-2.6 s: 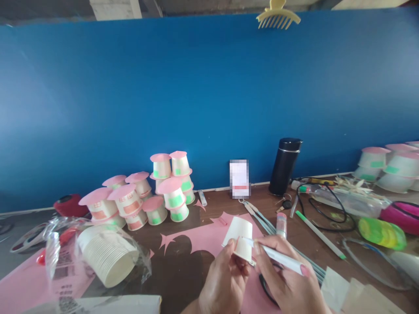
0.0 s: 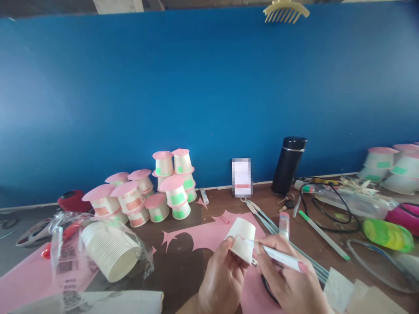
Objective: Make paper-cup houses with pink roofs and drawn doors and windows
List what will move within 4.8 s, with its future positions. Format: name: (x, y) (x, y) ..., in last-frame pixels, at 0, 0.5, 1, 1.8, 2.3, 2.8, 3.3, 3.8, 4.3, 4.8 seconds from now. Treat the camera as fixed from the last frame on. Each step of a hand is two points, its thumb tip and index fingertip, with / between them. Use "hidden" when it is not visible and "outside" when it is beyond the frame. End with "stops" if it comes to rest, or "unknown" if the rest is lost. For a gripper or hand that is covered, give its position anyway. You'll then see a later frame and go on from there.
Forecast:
left hand: (230, 236)/(238, 236) (231, 238)/(237, 237) (230, 237)/(237, 238) (228, 236)/(233, 236) (228, 235)/(232, 235) (227, 234)/(230, 235) (226, 234)/(231, 233) (226, 234)/(230, 233) (233, 239)/(233, 233) (237, 244)/(235, 234)

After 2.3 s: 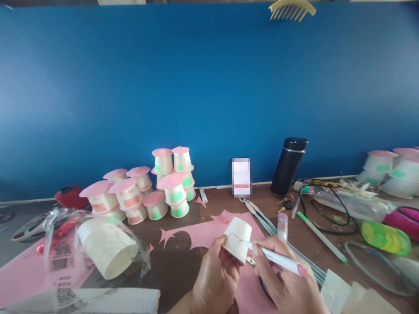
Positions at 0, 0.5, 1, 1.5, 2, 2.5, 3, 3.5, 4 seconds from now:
left hand: (226, 235)/(230, 235) (226, 234)/(228, 234) (225, 234)/(229, 232) (225, 233)/(228, 232) (232, 238)/(232, 232) (236, 244)/(233, 233) stops

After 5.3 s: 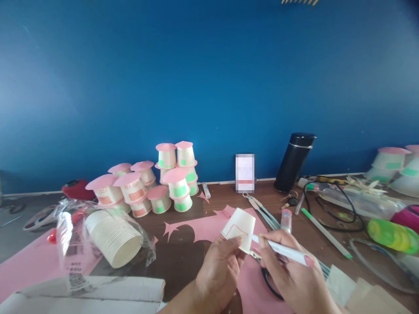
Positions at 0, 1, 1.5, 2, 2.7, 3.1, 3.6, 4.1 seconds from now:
white paper cup: (240, 228) (239, 229) (239, 229) (239, 229) (238, 228) (239, 229) (235, 224) (249, 226)
white marker with pink end: (280, 249) (278, 253) (278, 252) (277, 253) (272, 257) (272, 253) (294, 257) (290, 252)
left hand: (242, 237)/(240, 222) (241, 237)/(241, 224) (241, 236)/(241, 225) (242, 237)/(241, 226) (242, 237)/(241, 226) (242, 237)/(241, 227) (236, 233)/(233, 224) (242, 231)/(246, 230)
right hand: (263, 242)/(263, 247) (260, 245)/(262, 252) (260, 245)/(262, 252) (259, 247)/(262, 255) (256, 251)/(258, 259) (255, 248)/(261, 261) (268, 246)/(266, 248) (268, 243)/(266, 241)

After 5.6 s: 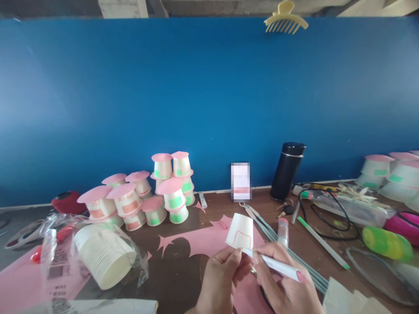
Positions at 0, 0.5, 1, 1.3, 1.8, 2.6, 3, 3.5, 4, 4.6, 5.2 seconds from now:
white marker with pink end: (273, 263) (275, 260) (280, 258) (281, 257) (276, 261) (279, 257) (276, 261) (279, 257) (277, 258) (276, 259) (279, 257)
right hand: (258, 258)/(255, 262) (261, 253)/(259, 258) (263, 250)/(261, 252) (263, 250)/(260, 252) (259, 255)/(260, 265) (262, 250)/(262, 258) (259, 254)/(261, 266) (261, 252)/(261, 256) (261, 251)/(263, 262) (259, 253)/(260, 263) (262, 251)/(265, 262)

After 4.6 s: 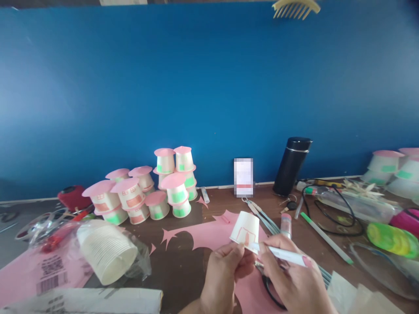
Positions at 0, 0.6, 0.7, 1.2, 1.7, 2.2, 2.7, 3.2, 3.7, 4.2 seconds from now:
white marker with pink end: (280, 253) (283, 250) (280, 253) (287, 249) (283, 252) (285, 251) (286, 248) (282, 253) (286, 249) (287, 247)
right hand: (263, 246)/(264, 256) (265, 245)/(268, 256) (264, 247)/(265, 257) (268, 242)/(269, 251) (265, 245)/(268, 256) (266, 246)/(269, 257) (268, 239)/(270, 251) (265, 245)/(270, 260) (267, 242)/(270, 253) (268, 240)/(270, 250)

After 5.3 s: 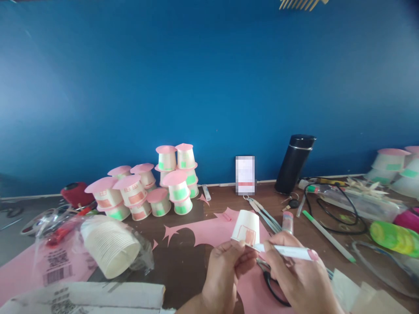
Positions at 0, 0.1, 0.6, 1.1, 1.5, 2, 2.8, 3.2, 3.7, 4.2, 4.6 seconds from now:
white marker with pink end: (284, 250) (284, 250) (288, 245) (289, 243) (288, 246) (285, 248) (284, 250) (285, 252) (289, 248) (288, 247) (285, 249)
left hand: (245, 239)/(250, 248) (245, 239)/(250, 248) (247, 240)/(252, 249) (247, 240)/(252, 249) (246, 239)/(251, 248) (245, 239)/(250, 248) (246, 239)/(251, 247) (246, 238)/(251, 247) (252, 239)/(258, 251) (254, 240)/(260, 253) (254, 241)/(260, 255)
right hand: (265, 244)/(271, 258) (266, 244)/(272, 258) (270, 236)/(273, 249) (271, 235)/(274, 246) (269, 238)/(273, 252) (267, 241)/(274, 256) (265, 243)/(269, 255) (265, 245)/(270, 258) (269, 241)/(269, 246) (270, 239)/(269, 245) (267, 241)/(270, 255)

